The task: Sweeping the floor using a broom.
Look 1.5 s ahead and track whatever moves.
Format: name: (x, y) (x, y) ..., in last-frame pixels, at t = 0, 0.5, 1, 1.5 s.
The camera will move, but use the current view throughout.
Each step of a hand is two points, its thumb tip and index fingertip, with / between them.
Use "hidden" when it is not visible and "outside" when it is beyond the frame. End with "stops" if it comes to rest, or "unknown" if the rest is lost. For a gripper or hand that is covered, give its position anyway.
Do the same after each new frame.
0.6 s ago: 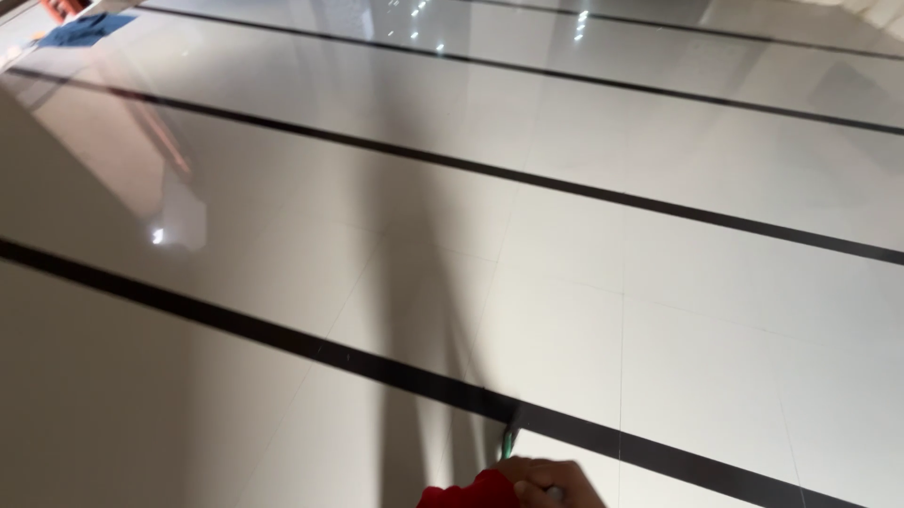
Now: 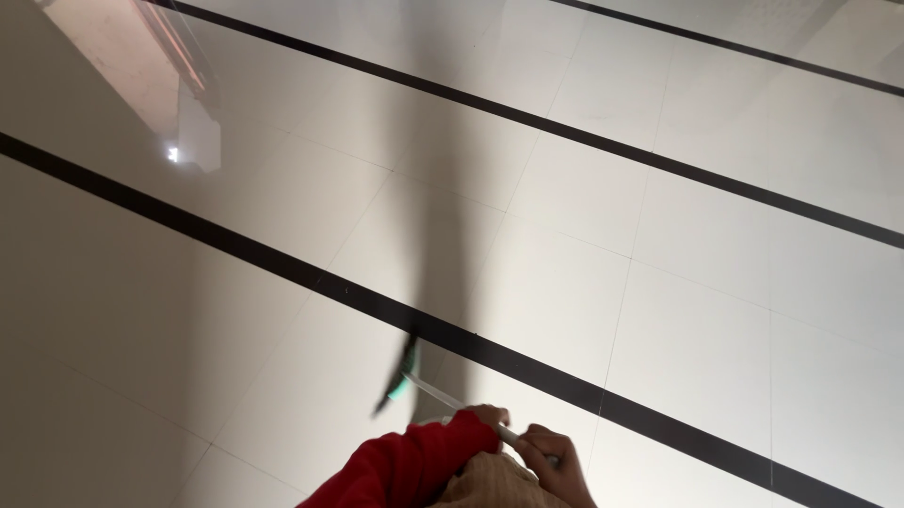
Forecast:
green-headed squeegee broom with white handle: (441, 397) (477, 398) (418, 400) (501, 389)
left hand: (500, 441)/(505, 426) (546, 446)/(552, 443) (487, 442)/(488, 434) (548, 450)/(547, 438)
right hand: (522, 437)/(534, 463) (579, 462)/(598, 477) (502, 434)/(508, 456) (504, 449)/(523, 472)

